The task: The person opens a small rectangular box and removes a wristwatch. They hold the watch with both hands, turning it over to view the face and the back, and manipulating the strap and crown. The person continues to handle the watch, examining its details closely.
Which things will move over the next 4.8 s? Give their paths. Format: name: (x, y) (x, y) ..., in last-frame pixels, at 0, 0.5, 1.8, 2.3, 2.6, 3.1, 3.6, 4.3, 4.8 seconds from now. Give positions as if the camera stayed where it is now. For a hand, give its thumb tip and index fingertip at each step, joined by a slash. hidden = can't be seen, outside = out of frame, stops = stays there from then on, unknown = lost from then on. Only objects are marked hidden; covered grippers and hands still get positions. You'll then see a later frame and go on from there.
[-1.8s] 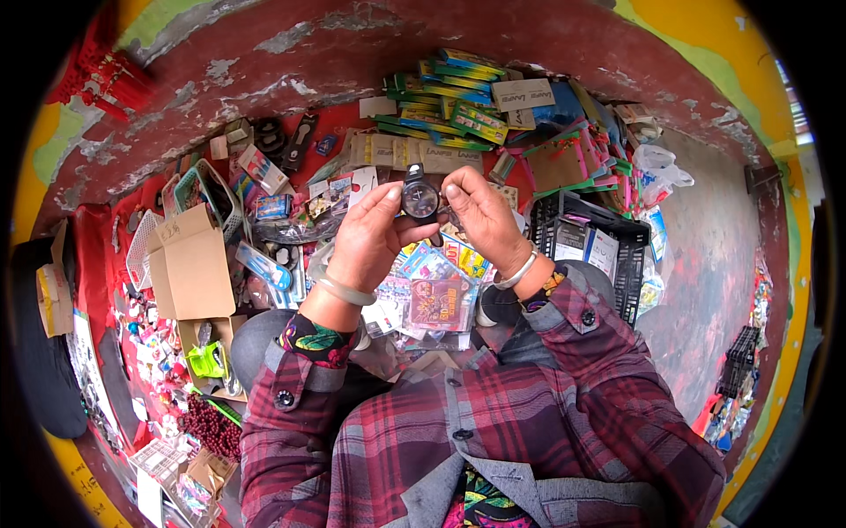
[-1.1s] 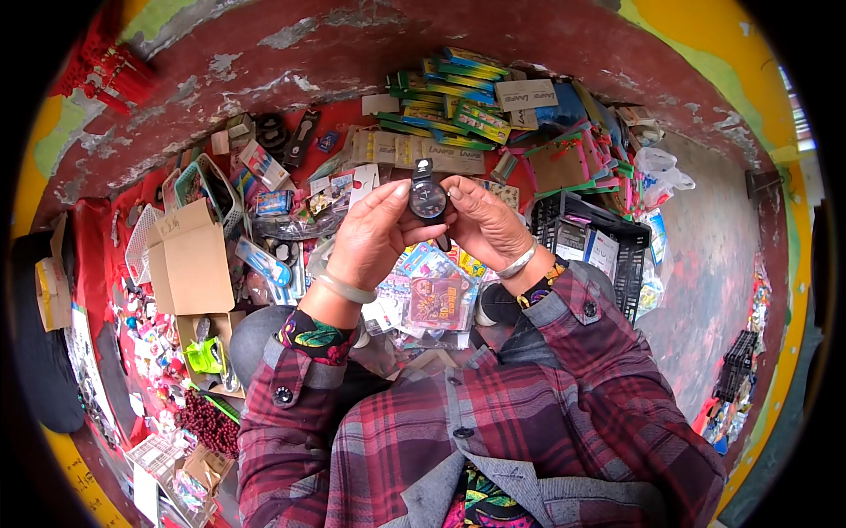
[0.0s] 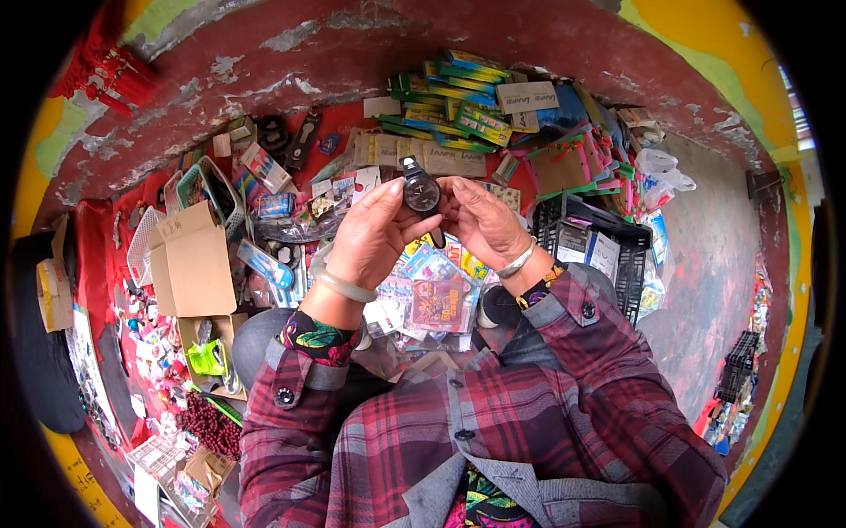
left hand: (393, 182)/(424, 177) (386, 179)/(416, 180) (378, 177)/(408, 183) (378, 179)/(409, 182) (378, 177)/(414, 180) (379, 176)/(416, 180) stops

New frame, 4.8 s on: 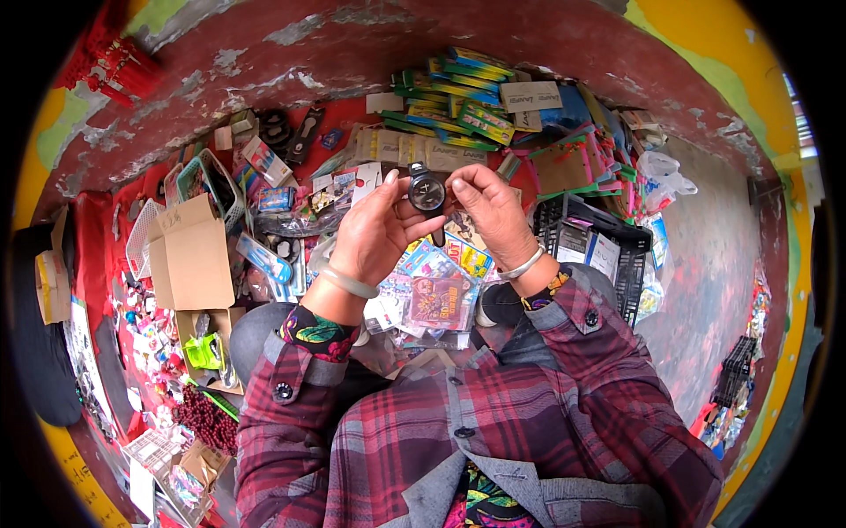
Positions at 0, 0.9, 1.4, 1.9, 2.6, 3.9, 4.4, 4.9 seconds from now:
black wristwatch: (426, 193) (428, 196) (431, 202) (429, 199) (431, 197) (425, 196) (434, 206) (455, 237)
left hand: (387, 175)/(423, 180) (401, 183)/(431, 184) (408, 188)/(438, 185) (405, 186)/(433, 184) (405, 185)/(431, 183) (403, 189)/(436, 169) (419, 200)/(445, 174) (444, 227)/(468, 219)
right hand: (457, 182)/(448, 184) (452, 193)/(446, 192) (464, 195)/(439, 191) (461, 192)/(446, 195) (462, 188)/(444, 186) (468, 189)/(468, 149) (468, 179)/(451, 168) (473, 181)/(463, 174)

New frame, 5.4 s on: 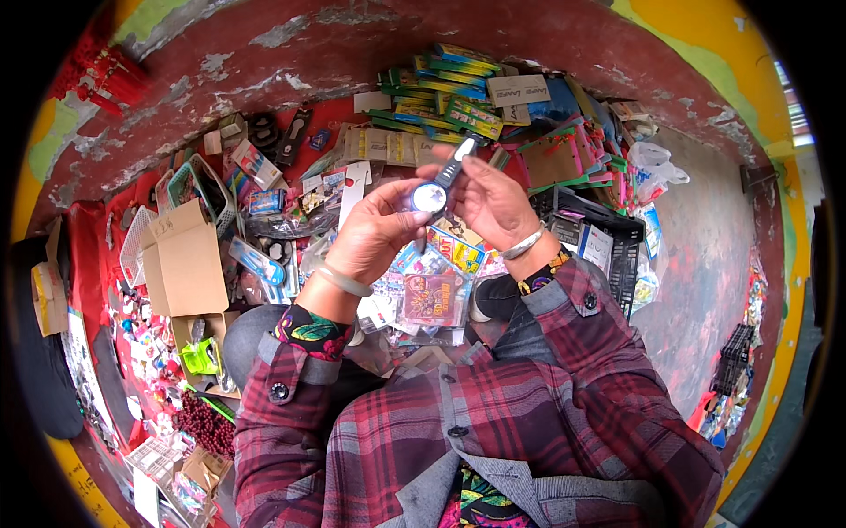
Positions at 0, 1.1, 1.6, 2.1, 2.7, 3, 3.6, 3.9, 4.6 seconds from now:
left hand: (423, 214)/(428, 180) (436, 229)/(441, 196) stops
right hand: (468, 159)/(440, 152) (444, 181)/(427, 187) stops

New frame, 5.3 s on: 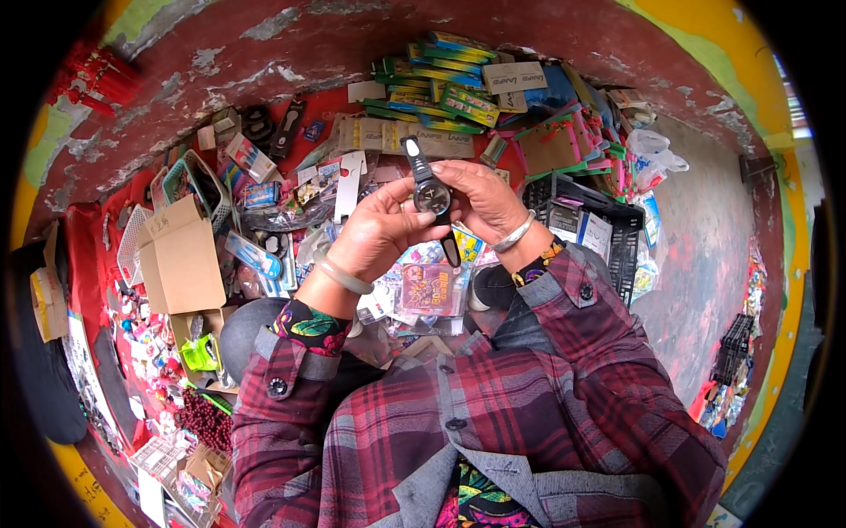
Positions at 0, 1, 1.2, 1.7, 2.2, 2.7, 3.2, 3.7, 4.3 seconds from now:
black wristwatch: (432, 198) (427, 192) (420, 185) (417, 183) (420, 187) (422, 186) (411, 178) (417, 191) (423, 193)
right hand: (442, 167)/(423, 172) (442, 162)/(421, 167) (447, 160)/(430, 165) (437, 167)/(439, 172) (438, 167)/(442, 176) (443, 169)/(446, 175) (436, 176)/(434, 169) (444, 189)/(442, 180) (445, 195)/(447, 185)

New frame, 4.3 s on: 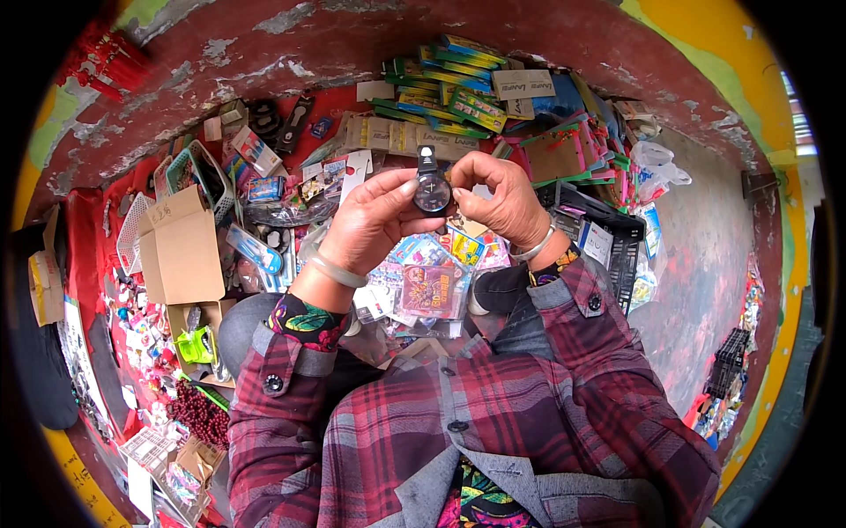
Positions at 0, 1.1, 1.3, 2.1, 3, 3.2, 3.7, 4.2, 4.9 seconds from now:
right hand: (455, 197)/(456, 187) (448, 183)/(452, 176) (448, 182)/(453, 175) (451, 171)/(455, 180) stops

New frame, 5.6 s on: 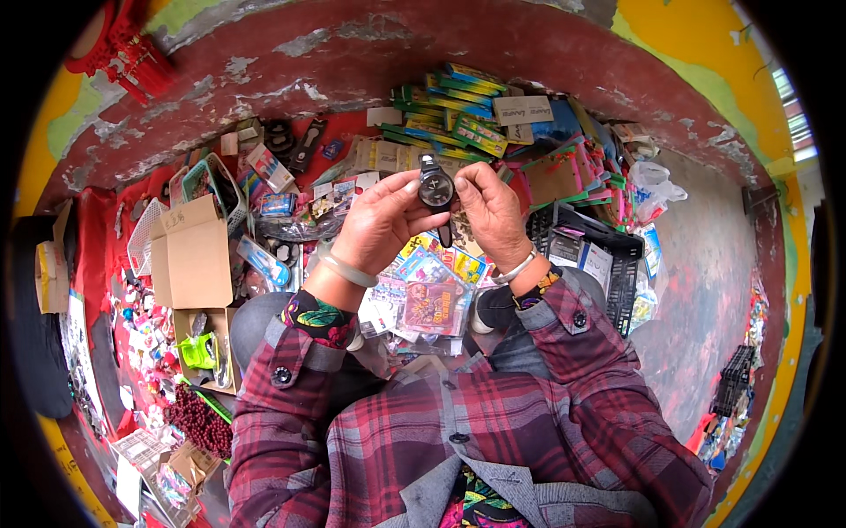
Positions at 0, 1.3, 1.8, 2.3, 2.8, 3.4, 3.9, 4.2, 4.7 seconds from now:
left hand: (409, 183)/(431, 172) (408, 176)/(429, 165) (416, 182)/(440, 172) (412, 177)/(436, 168) (399, 167)/(429, 165) (394, 167)/(423, 165) (407, 175)/(432, 172) stops
right hand: (457, 182)/(457, 185) (463, 171)/(450, 174) (472, 174)/(443, 176) (467, 169)/(442, 172) (482, 157)/(474, 178) (466, 164)/(457, 168) (453, 174)/(456, 178) (451, 177)/(453, 179) (450, 190)/(447, 189)

